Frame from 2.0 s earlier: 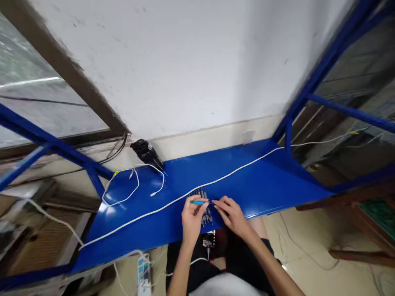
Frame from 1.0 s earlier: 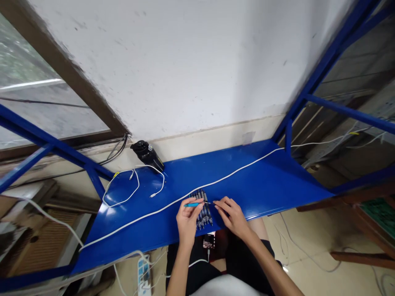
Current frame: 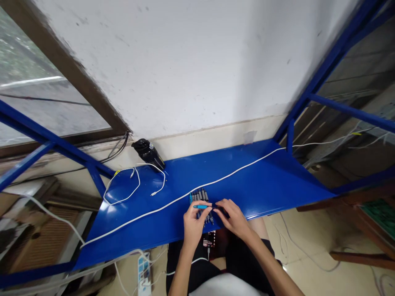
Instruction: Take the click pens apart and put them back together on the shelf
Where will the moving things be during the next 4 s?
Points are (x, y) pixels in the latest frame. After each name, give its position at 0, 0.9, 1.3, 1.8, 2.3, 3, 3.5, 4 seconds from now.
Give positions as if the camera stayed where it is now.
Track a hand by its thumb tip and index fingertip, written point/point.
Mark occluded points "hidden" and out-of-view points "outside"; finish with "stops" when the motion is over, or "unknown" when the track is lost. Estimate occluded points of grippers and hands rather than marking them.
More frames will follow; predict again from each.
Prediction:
light blue click pen: (206, 206) (210, 210) (210, 210) (206, 217) (186, 215) (191, 210) (194, 210) (196, 210)
left hand: (210, 207)/(208, 205) (215, 210)/(213, 206) (217, 210)/(215, 208) (211, 217)/(212, 217) (187, 216)/(196, 210) (190, 211)/(199, 210) (193, 212)/(198, 217) (194, 211)/(200, 218)
right hand: (217, 210)/(214, 206) (218, 212)/(214, 208) (219, 212)/(213, 209) (215, 224)/(211, 227) (215, 263)/(213, 264) (218, 249)/(210, 242) (216, 248)/(212, 244) (218, 250)/(213, 247)

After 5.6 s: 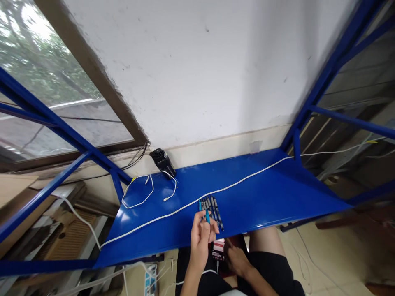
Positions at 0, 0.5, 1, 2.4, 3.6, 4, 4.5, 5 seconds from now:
light blue click pen: (208, 218) (208, 221) (212, 221) (216, 229) (212, 225) (215, 221) (215, 219) (215, 223)
left hand: (206, 220)/(211, 218) (210, 226)/(213, 226) (215, 225)/(211, 231) (220, 229)/(220, 225) (210, 222)/(213, 221) (210, 220)/(213, 217) (210, 217)/(213, 215) (211, 220)/(215, 221)

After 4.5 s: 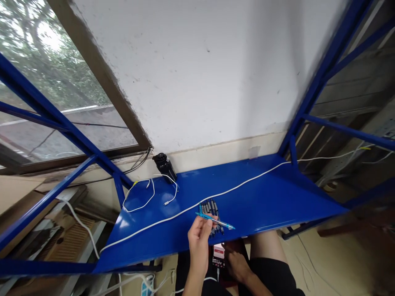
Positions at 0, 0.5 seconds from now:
right hand: (227, 265)/(220, 255) (235, 253)/(230, 246)

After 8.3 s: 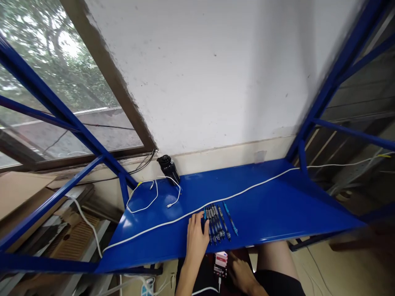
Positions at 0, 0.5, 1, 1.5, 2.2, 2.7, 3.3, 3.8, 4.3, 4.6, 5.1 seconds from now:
light blue click pen: (207, 222) (206, 226) (203, 222) (206, 229) (217, 256) (216, 264) (212, 245) (211, 241) (208, 233) (221, 236) (220, 216)
left hand: (205, 219)/(206, 214) (205, 224)/(205, 221) (204, 226)/(203, 226) (208, 230)/(209, 231) (219, 238)/(224, 241) (219, 241)/(224, 244) (216, 240)/(217, 238) (216, 239)/(217, 236) (207, 231)/(211, 229) (221, 234)/(221, 227) (213, 216)/(219, 215)

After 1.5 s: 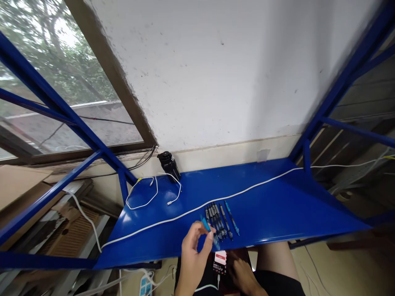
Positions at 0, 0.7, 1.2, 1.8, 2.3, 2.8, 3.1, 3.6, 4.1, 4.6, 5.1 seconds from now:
light blue click pen: (210, 233) (221, 261) (221, 270) (216, 250) (215, 245) (211, 236) (225, 238) (223, 217) (222, 212) stops
left hand: (210, 231)/(211, 231) (221, 239)/(225, 242) (221, 242)/(226, 244) (218, 241)/(219, 238) (218, 240)/(219, 236) (208, 232)/(213, 228) (222, 234)/(222, 227) (214, 216)/(220, 215) (213, 220)/(211, 214) (214, 221)/(214, 217) (213, 218)/(214, 225)

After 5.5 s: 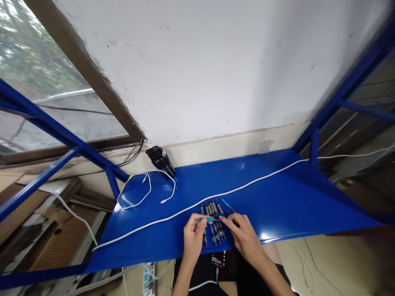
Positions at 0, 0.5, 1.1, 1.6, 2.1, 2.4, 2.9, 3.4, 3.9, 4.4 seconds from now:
light blue click pen: (213, 220) (210, 218) (212, 220) (220, 229) (219, 230) (218, 229) (220, 229) stops
left hand: (206, 217)/(208, 221) (197, 215)/(201, 217) (208, 221)/(208, 221) (221, 231)/(223, 229) (222, 232)/(223, 230) (222, 231)/(221, 229) stops
right hand: (236, 226)/(219, 216) (236, 225)/(221, 218) (235, 227)/(219, 218) (228, 232)/(223, 228) (229, 232)/(222, 229) (230, 233)/(220, 226) (228, 233)/(221, 228) (228, 233)/(220, 226) stops

